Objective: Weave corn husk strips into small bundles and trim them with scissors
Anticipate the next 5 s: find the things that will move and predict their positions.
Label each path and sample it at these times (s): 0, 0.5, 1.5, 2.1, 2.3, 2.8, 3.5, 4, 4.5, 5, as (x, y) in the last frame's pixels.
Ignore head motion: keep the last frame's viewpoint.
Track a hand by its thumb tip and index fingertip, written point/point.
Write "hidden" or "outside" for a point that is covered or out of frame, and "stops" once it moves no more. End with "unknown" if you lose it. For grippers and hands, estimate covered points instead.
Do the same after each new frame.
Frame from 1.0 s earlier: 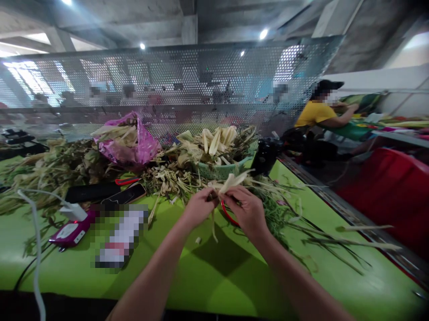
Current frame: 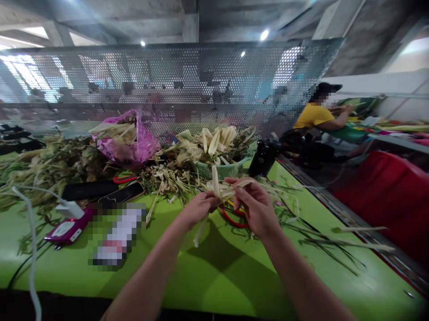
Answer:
woven corn husk strips: (218, 194) (219, 194) (216, 194) (216, 196) (215, 195) (197, 184) (193, 183) (206, 188) (208, 187) (220, 189)
left hand: (221, 201)/(223, 205) (221, 203)/(223, 200) (219, 206)/(221, 186) (224, 212)/(223, 193) (227, 215)/(226, 198) (205, 179)/(197, 177) (202, 178)/(196, 176) (207, 179)/(208, 183) (212, 184)/(208, 193) (225, 194)/(224, 202)
right hand: (237, 188)/(235, 187) (224, 196)/(221, 196) (224, 197)/(223, 197) (225, 199)/(216, 192) (218, 205)/(206, 197) (199, 207)/(198, 206) (198, 223)/(200, 222) (220, 191)/(221, 192) (220, 193)/(224, 183) (228, 186)/(229, 187)

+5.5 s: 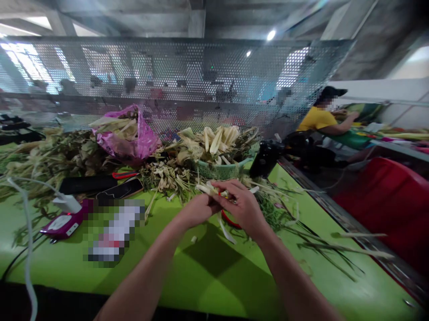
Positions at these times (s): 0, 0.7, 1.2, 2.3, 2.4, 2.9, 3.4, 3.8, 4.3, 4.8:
woven corn husk strips: (214, 193) (210, 187) (215, 185) (216, 188) (214, 187) (219, 189) (226, 194) (212, 181) (211, 185) (215, 197)
left hand: (225, 207)/(225, 207) (210, 180)/(219, 183) (217, 184)/(224, 183) (215, 184)/(217, 192) (214, 183)/(215, 190) (220, 187)/(224, 193) (231, 200)/(232, 199) (214, 183)/(217, 178) (211, 182)/(213, 180) (227, 206)/(225, 205)
right hand: (219, 195)/(214, 188) (223, 191)/(222, 191) (215, 200)/(217, 202) (221, 193)/(220, 194) (222, 193)/(222, 196) (229, 189)/(224, 186) (231, 187)/(232, 191) (213, 196)/(215, 199) (214, 203)/(218, 209) (217, 196)/(215, 197)

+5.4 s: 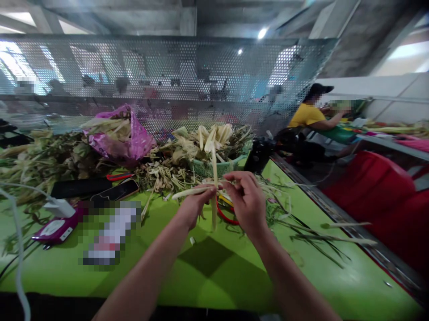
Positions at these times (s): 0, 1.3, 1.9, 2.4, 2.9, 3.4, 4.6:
woven corn husk strips: (216, 187) (219, 192) (213, 197) (212, 194) (209, 183) (212, 184) (213, 188)
left hand: (218, 188)/(221, 190) (222, 198)/(224, 198) (224, 202)/(223, 200) (230, 209)/(228, 206) (204, 178)/(213, 182) (211, 183)/(210, 187) (228, 204)/(227, 202)
right hand: (226, 184)/(224, 181) (221, 185)/(221, 188) (211, 196)/(207, 194) (212, 194)/(212, 197) (222, 185)/(219, 181) (221, 186)/(223, 184) (217, 190)/(215, 191)

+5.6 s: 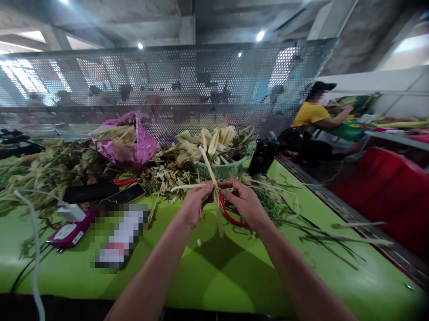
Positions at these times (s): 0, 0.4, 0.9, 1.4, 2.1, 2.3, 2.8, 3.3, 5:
woven corn husk strips: (215, 185) (216, 186) (222, 190) (219, 187) (221, 191) (219, 188) (207, 183) (227, 187) (206, 184)
left hand: (215, 185)/(217, 184) (216, 187)/(216, 188) (227, 196)/(224, 196) (220, 188)/(218, 194) (227, 194)/(224, 199) (223, 191)/(222, 202) (207, 181)/(214, 187) (220, 200)/(226, 192) (208, 185)/(209, 186)
right hand: (220, 190)/(218, 185) (224, 188)/(225, 189) (226, 187)/(223, 187) (227, 183)/(223, 183) (224, 188)/(221, 188) (229, 186)/(222, 181) (226, 188)/(228, 187) (234, 184)/(231, 185) (210, 204)/(208, 199)

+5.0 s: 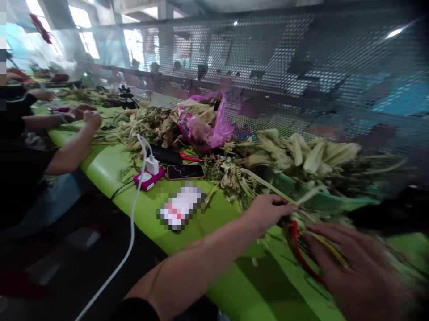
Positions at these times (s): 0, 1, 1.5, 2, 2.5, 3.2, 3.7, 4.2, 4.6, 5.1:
woven corn husk strips: (294, 206) (315, 222) (305, 213) (314, 225) (323, 230) (316, 228) (328, 234) (327, 240) (314, 235) (315, 235)
left hand: (298, 209)/(299, 211) (331, 230)/(324, 230) (313, 218)/(304, 220) (320, 234)/(307, 235) (331, 241)/(322, 241) (312, 241)/(321, 247) (330, 249)/(332, 257) (323, 251)/(329, 257) (306, 241)/(305, 244) (305, 242)/(302, 243)
right hand: (300, 236)/(298, 229) (339, 232)/(335, 234) (353, 239)/(336, 221) (325, 240)/(322, 238) (342, 236)/(347, 236) (324, 238)/(322, 234) (334, 237)/(333, 239) (371, 247)/(357, 240) (333, 244)/(323, 242) (331, 246)/(322, 247)

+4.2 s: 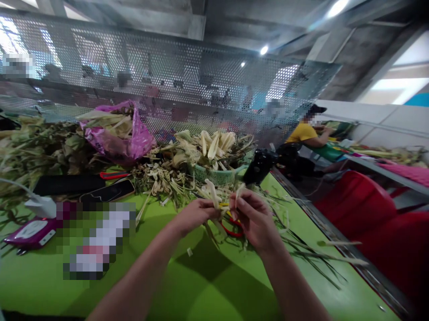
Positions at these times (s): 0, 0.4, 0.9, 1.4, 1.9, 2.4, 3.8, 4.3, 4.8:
woven corn husk strips: (220, 206) (215, 205) (216, 205) (213, 205) (206, 196) (206, 192) (211, 198) (222, 199) (216, 201)
left hand: (220, 214)/(225, 217) (214, 212)/(214, 214) (213, 213)/(212, 215) (214, 214)/(208, 218) (209, 189)/(205, 194) (208, 188)/(206, 191) (213, 189)/(212, 201) (227, 202)/(224, 208) (231, 213)/(230, 213)
right hand: (234, 199)/(231, 198) (222, 207)/(218, 209) (223, 209)/(220, 212) (222, 208)/(217, 207) (209, 214)/(206, 213) (207, 210)/(209, 209) (223, 197)/(222, 197) (229, 193)/(229, 196) (223, 200)/(220, 198)

